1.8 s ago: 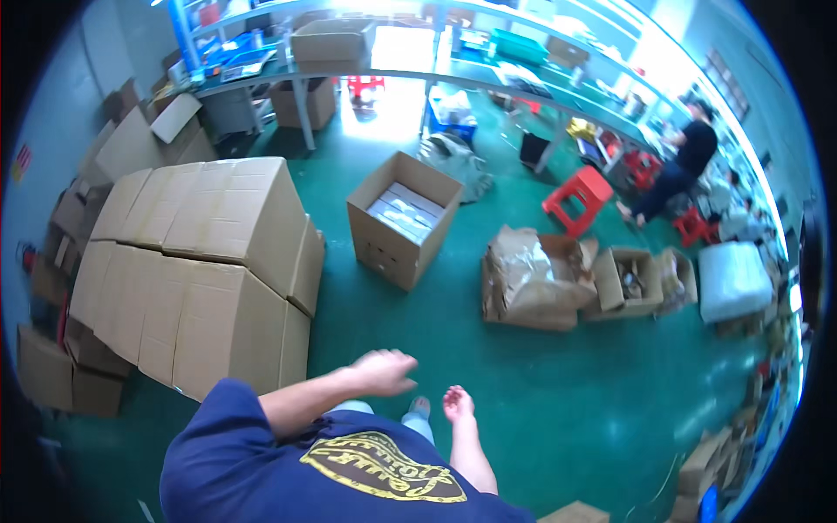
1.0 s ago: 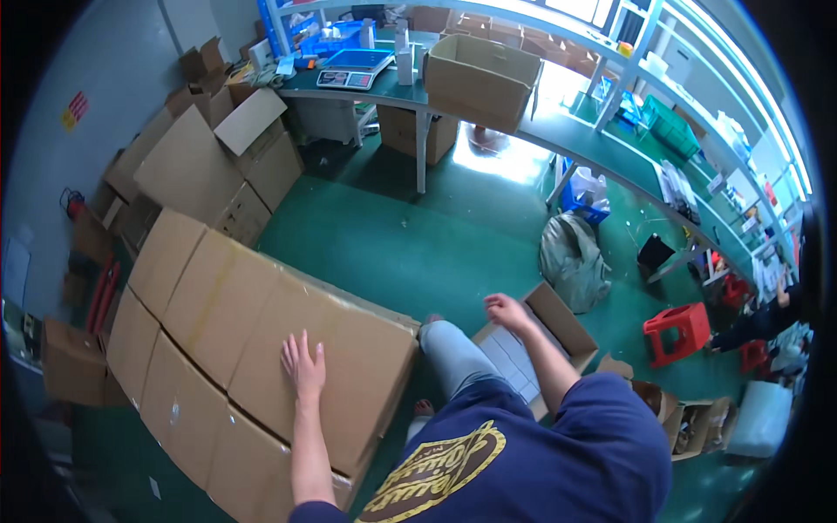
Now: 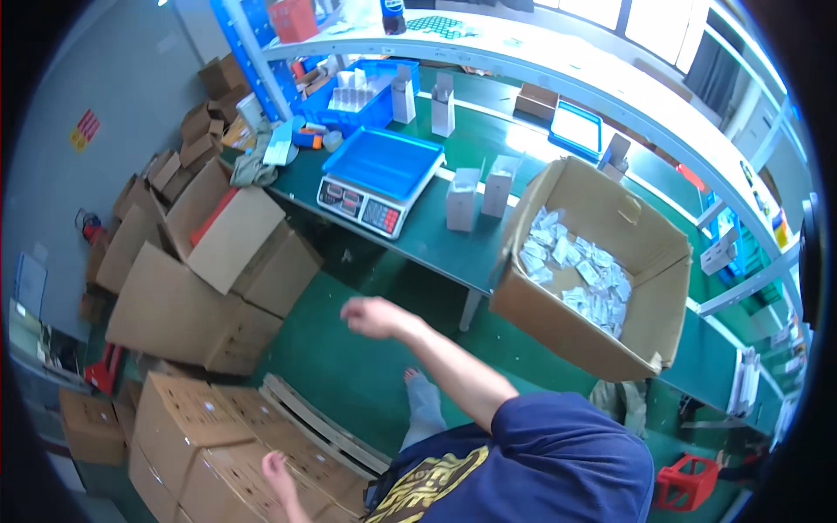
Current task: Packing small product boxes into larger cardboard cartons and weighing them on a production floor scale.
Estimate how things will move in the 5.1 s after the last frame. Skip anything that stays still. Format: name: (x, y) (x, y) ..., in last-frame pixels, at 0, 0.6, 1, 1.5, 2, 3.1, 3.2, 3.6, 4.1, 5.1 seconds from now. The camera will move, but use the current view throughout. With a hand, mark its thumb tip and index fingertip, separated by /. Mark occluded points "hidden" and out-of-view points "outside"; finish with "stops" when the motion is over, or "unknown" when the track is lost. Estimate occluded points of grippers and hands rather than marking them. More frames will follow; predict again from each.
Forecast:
small white product box: (404, 99) (404, 99) (408, 105) (412, 113) (418, 137) (439, 183) (440, 179) (439, 184) (426, 162) hidden
small white product box: (443, 110) (443, 110) (456, 131) (473, 162) (474, 159) (474, 159) (474, 159) (474, 159) (474, 159) hidden
small white product box: (613, 158) (613, 158) (613, 158) (613, 158) (613, 158) (543, 158) (546, 153) (550, 178) (565, 190) hidden
left hand: (276, 456)/(277, 454) (364, 130)/(356, 124) (421, 110)/(418, 111) (412, 108)/(409, 104) (396, 127)/(398, 125) (429, 210)/(425, 196) (427, 208)/(429, 187) (421, 210)/(430, 189) (470, 181)/(479, 162) (305, 336)/(303, 340)
right hand: (351, 323)/(343, 315) (435, 106)/(448, 104) (454, 96)/(459, 94) (495, 178)/(494, 172) (574, 163)/(576, 159) (562, 141)/(559, 137) (563, 138)/(561, 133) (552, 181)/(552, 181) (556, 200)/(556, 200) (498, 160)/(502, 156)

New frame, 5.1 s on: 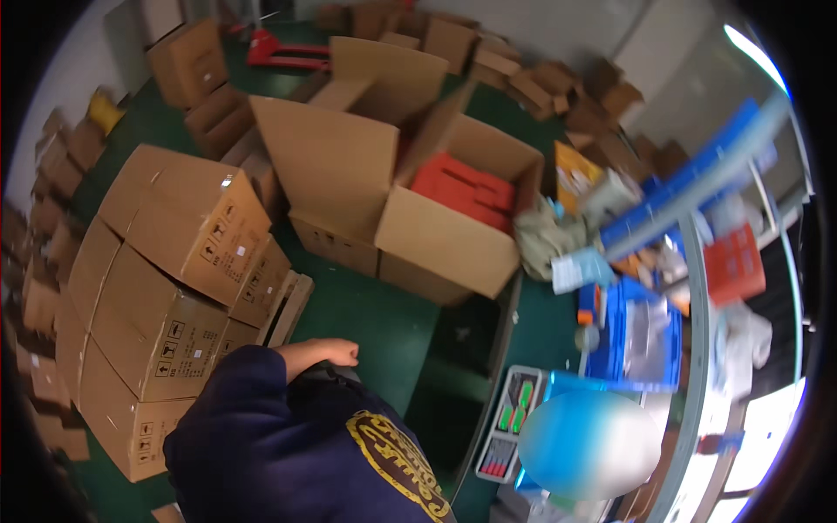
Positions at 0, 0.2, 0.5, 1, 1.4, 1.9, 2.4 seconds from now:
empty open cardboard carton: (220, 120) (220, 120) (220, 120) (220, 120) (220, 120) (220, 133) (214, 137)
left hand: (357, 365)/(353, 358) (313, 323)/(310, 318) (229, 221)/(229, 218) (157, 207)/(147, 205) (154, 216)/(144, 216) stops
right hand: outside (522, 406)/(532, 398) (279, 195)/(279, 188) (205, 129)/(208, 131) (210, 146)/(212, 141) (214, 155)/(219, 147) (228, 134)/(233, 131)

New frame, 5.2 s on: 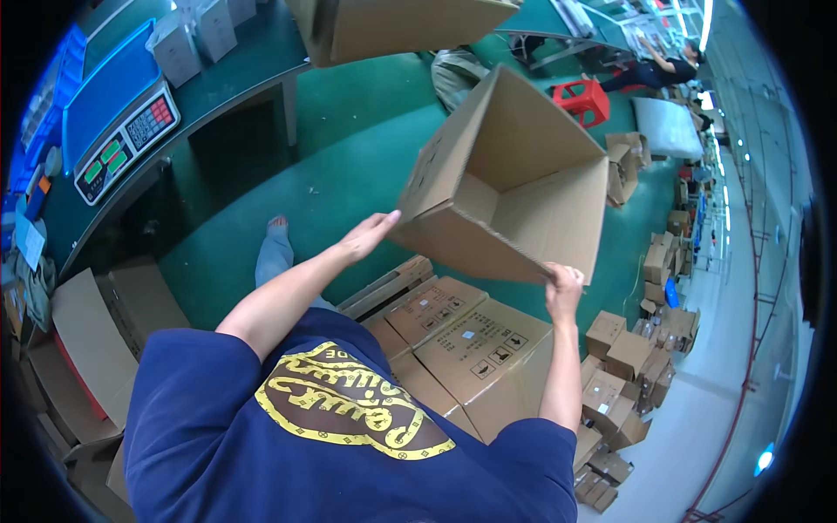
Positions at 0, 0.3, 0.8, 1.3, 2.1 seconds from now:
empty open cardboard carton: (504, 183) (439, 210) (403, 234) (412, 200) (307, 50)
left hand: (391, 218)/(385, 219) (389, 230)/(369, 231) (376, 289)/(374, 286) (387, 248)/(382, 249) (162, 50)/(167, 48)
right hand: (549, 278)/(549, 271) (488, 277)/(483, 276) (417, 282)/(445, 291) (437, 264)/(462, 249) outside

